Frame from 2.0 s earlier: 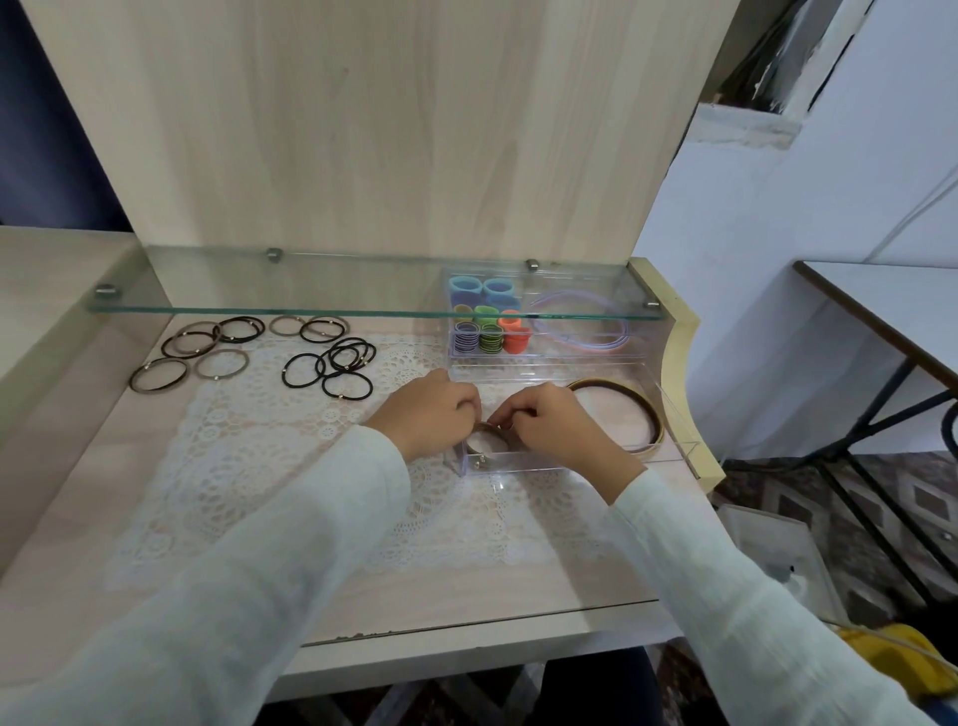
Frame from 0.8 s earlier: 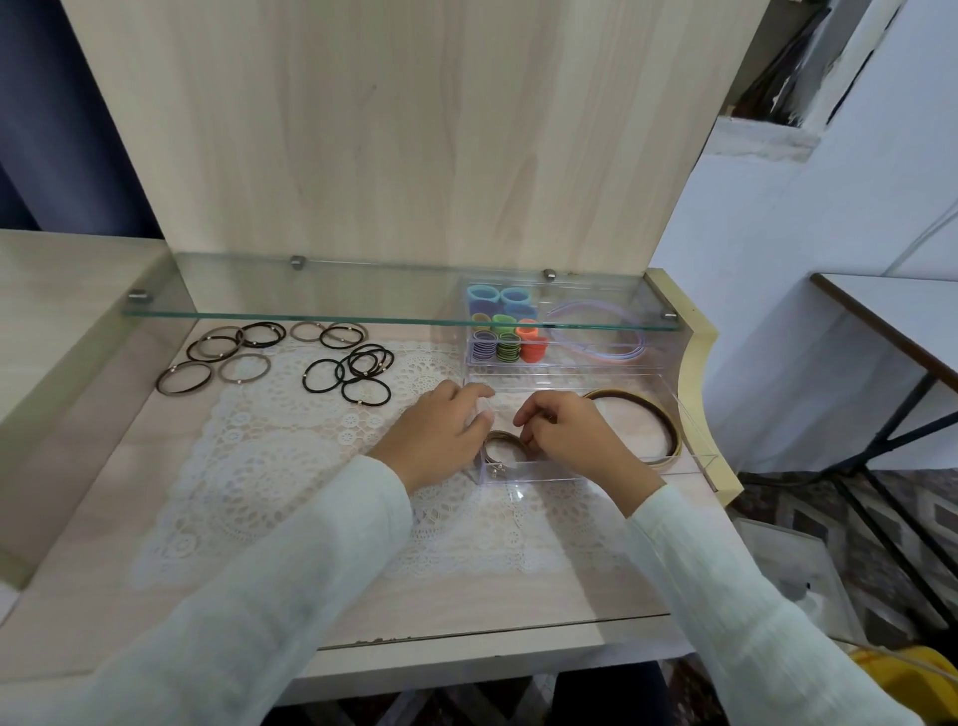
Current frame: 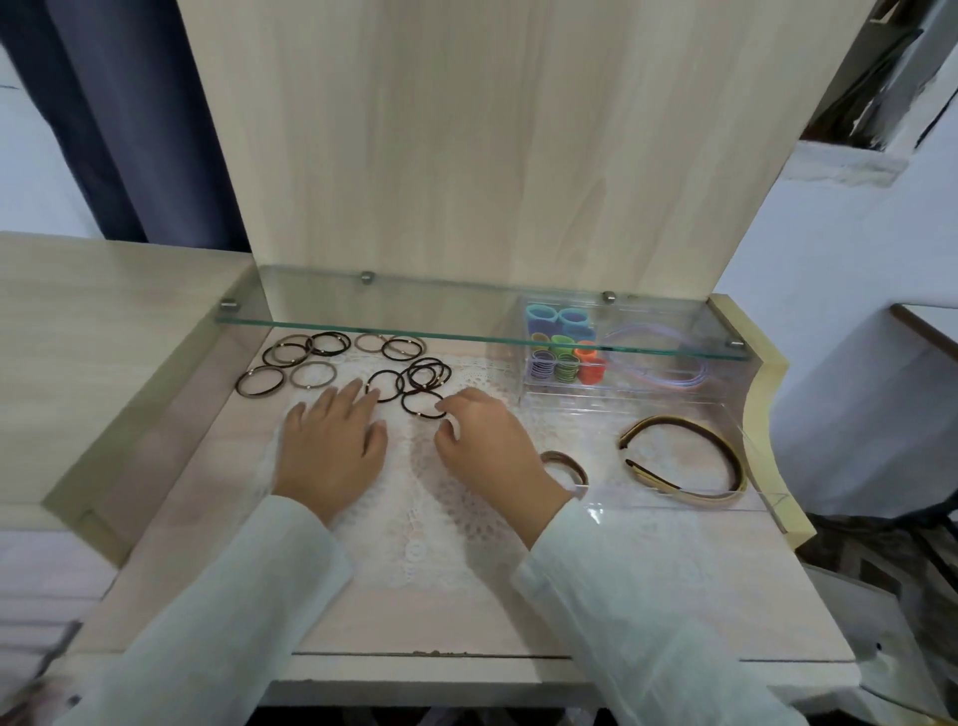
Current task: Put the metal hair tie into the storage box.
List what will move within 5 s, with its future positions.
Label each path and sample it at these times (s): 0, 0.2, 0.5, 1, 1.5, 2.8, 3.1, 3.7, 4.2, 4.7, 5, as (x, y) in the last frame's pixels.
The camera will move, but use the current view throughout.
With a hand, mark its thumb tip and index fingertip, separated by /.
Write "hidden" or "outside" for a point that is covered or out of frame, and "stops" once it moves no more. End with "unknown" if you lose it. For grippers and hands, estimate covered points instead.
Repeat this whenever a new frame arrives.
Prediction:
black hair tie with metal bead: (385, 386) (385, 386) (385, 401) (398, 426) (407, 428) stops
black hair tie with metal bead: (424, 404) (422, 400) (425, 401) (445, 402) (444, 405) (409, 426) stops
black hair tie with metal bead: (418, 380) (418, 380) (418, 380) (418, 380) (418, 380) (418, 380) (418, 380) (418, 380) (413, 380) (410, 381) (398, 384)
left hand: (375, 423)/(371, 393) (373, 426)/(373, 396) (373, 435)/(383, 423) (371, 431)/(383, 427) (386, 433)/(390, 432) (374, 431)/(382, 418) (375, 431)/(383, 418) (378, 410)/(382, 398) (410, 389)/(415, 394) (392, 383)/(396, 385) (379, 393)/(382, 393)
right hand: (447, 420)/(439, 408) (434, 429)/(434, 420) (436, 418)/(437, 408) (438, 414)/(440, 411) (450, 419)/(446, 408) (415, 438)/(413, 431) (415, 434)/(412, 426) (460, 425)/(457, 405) stops

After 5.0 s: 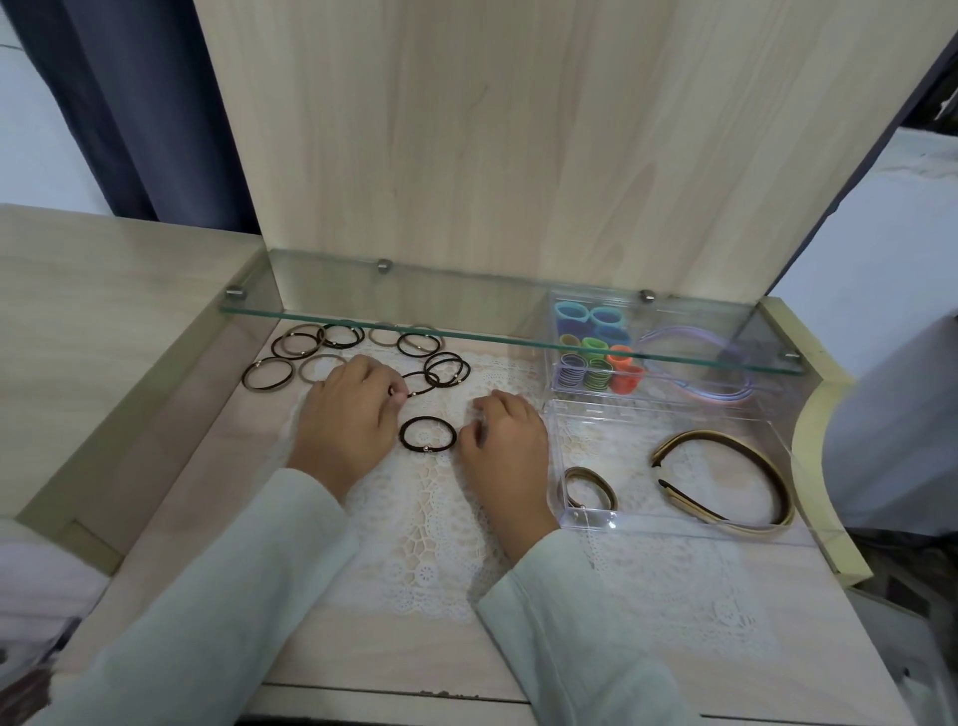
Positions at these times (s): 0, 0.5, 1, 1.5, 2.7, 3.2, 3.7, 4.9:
black hair tie with metal bead: (413, 383) (426, 434) (428, 431) (431, 431) (431, 431) hidden hidden hidden
black hair tie with metal bead: (443, 368) (443, 368) (443, 368) (443, 368) (476, 382) (427, 414) (426, 430) (430, 430)
black hair tie with metal bead: (451, 373) (451, 373) (451, 373) (451, 373) (486, 387) (485, 390) (485, 390) (484, 404)
left hand: (393, 394)/(396, 394) (405, 439)/(411, 435) (397, 440)/(413, 419) (373, 418)/(381, 386) stops
right hand: (476, 427)/(476, 410) (477, 429)/(475, 411) (479, 427)/(476, 408) (479, 401)/(470, 358) (491, 379)/(482, 383) (443, 422)/(442, 420) (434, 439)/(439, 441) (488, 427)/(487, 416)

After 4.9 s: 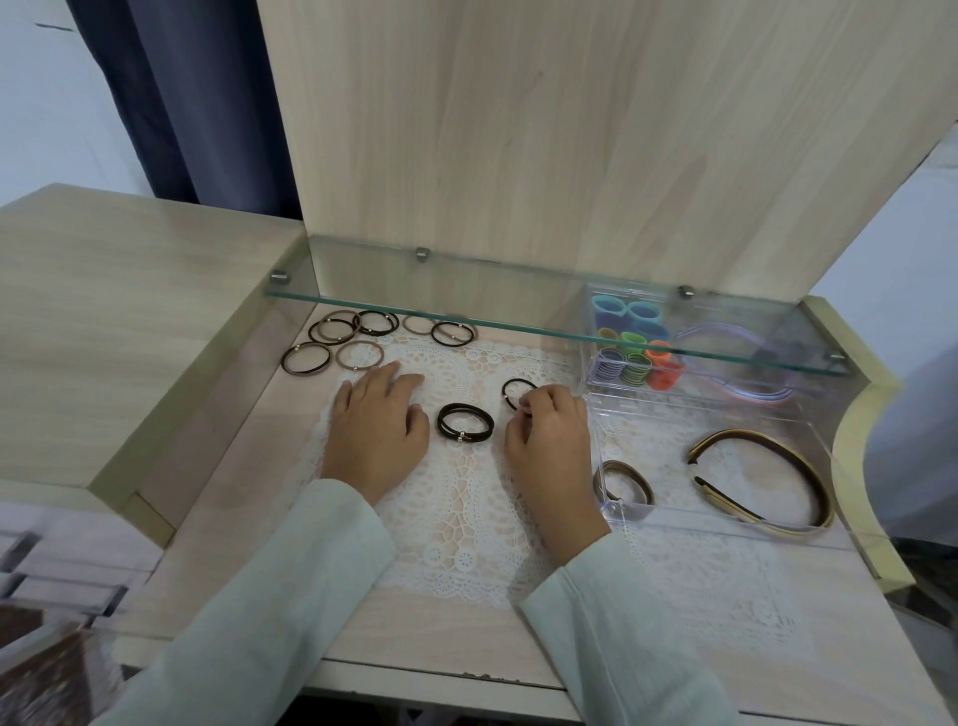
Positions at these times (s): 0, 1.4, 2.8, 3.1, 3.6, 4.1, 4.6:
black hair tie with metal bead: (465, 425) (465, 425) (467, 420) (474, 408) (490, 389) (481, 386) (474, 391)
black hair tie with metal bead: (521, 395) (466, 417) (475, 414) (482, 404) (502, 385) (501, 384) (510, 385)
left hand: (410, 404)/(416, 372) (410, 405)/(416, 373) (373, 388)/(402, 371) (434, 410)/(449, 396) (463, 397)/(490, 394) (467, 377)/(492, 372) (479, 379)/(501, 375)
right hand: (524, 418)/(522, 408) (482, 426)/(477, 422) (488, 429)/(489, 421) (495, 415)/(495, 414) (502, 402)/(500, 400) (493, 406)/(491, 403) (489, 408)/(488, 404)

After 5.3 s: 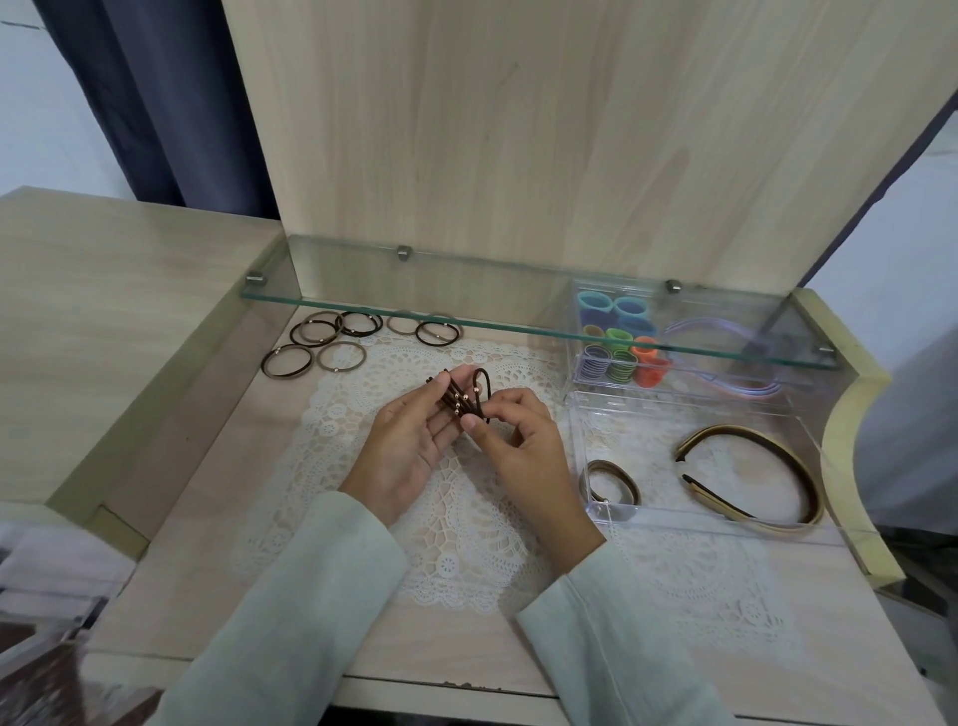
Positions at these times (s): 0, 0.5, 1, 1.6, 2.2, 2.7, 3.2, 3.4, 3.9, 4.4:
right hand: (461, 416)/(463, 409) (463, 414)/(463, 411) (463, 415)/(463, 411) (468, 413)/(470, 403) (469, 413)/(469, 402) (471, 411)/(472, 402) (481, 405)/(476, 406) (495, 400)/(480, 400) (493, 401)/(488, 369) (483, 405)/(480, 367)

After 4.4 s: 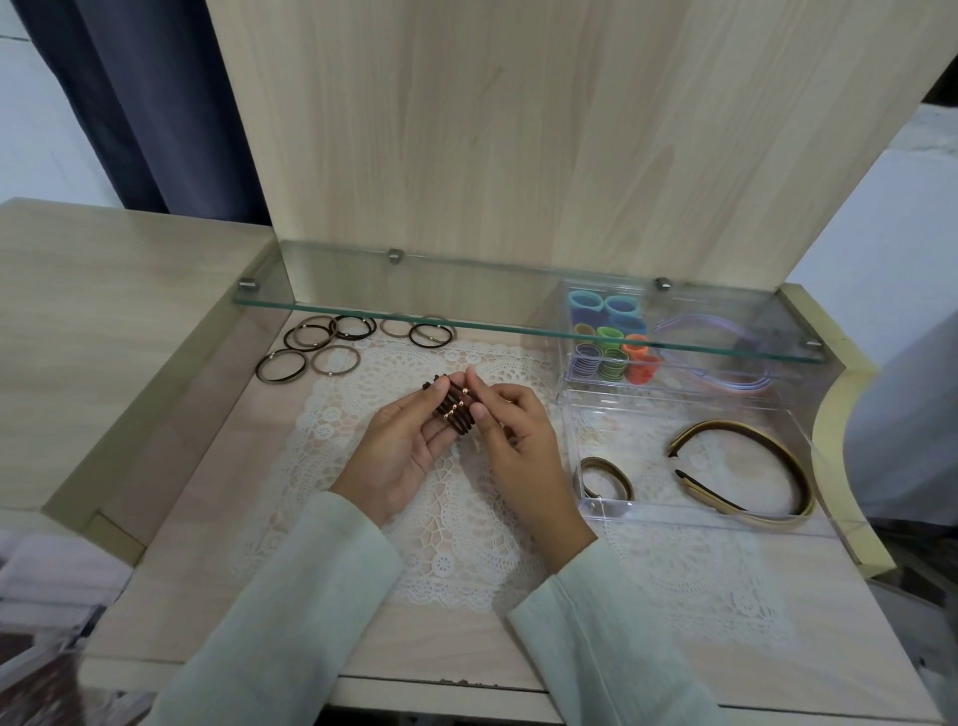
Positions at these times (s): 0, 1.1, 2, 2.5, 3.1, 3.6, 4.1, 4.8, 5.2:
black hair tie with metal bead: (451, 409) (444, 406) (452, 421) (455, 392) (479, 392) (529, 403) (611, 422) (653, 468) (657, 477)
left hand: (443, 383)/(466, 377) (438, 381)/(465, 373) (448, 387)/(479, 395) (435, 331)/(481, 375) (465, 342)/(489, 367) (538, 392)/(521, 399) (605, 403)/(585, 407) (646, 447)/(619, 434) (643, 465)/(628, 444)
right hand: (476, 405)/(472, 368) (466, 412)/(455, 399) (454, 456)/(452, 441) (460, 441)/(453, 404) (496, 440)/(490, 405) (554, 432)/(543, 407) (654, 452)/(631, 434) (701, 495)/(644, 483) (700, 491)/(644, 482)

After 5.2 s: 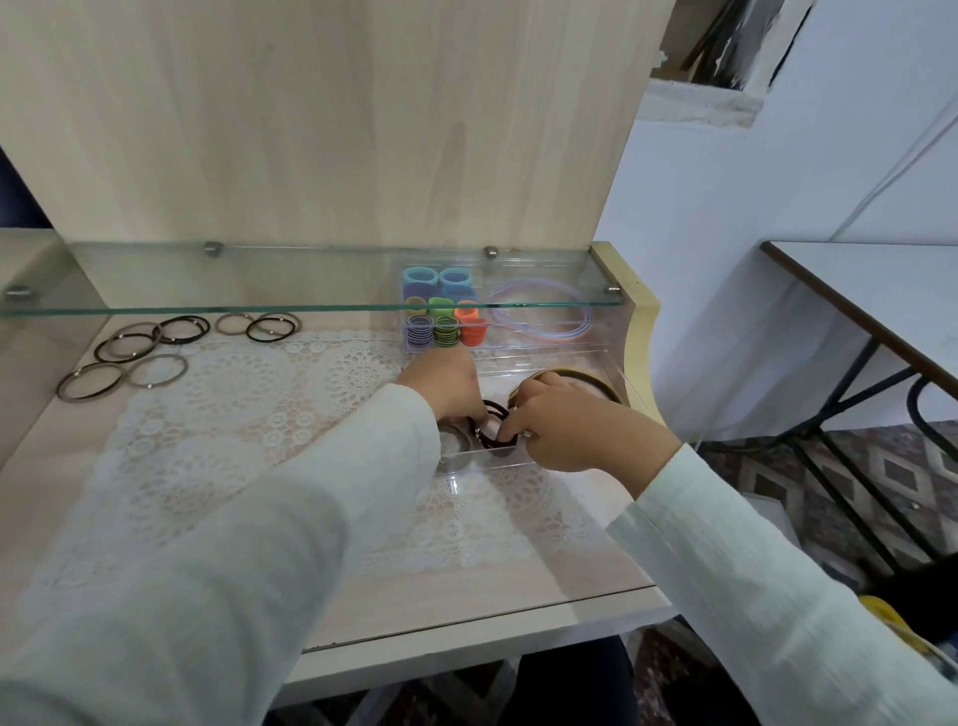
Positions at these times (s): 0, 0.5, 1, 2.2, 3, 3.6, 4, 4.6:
left hand: (484, 417)/(471, 401) (490, 419)/(486, 403) (482, 413)/(489, 400) (484, 415)/(495, 409) (492, 408)/(491, 406) (496, 380)/(489, 414) (491, 380)/(486, 407) (483, 369)/(494, 392)
right hand: (525, 429)/(483, 431) (534, 429)/(489, 440) (491, 416)/(516, 408) (506, 424)/(516, 409) (512, 416)/(529, 406) (545, 407)/(544, 416) (539, 408)/(538, 413) (538, 409)/(535, 423)

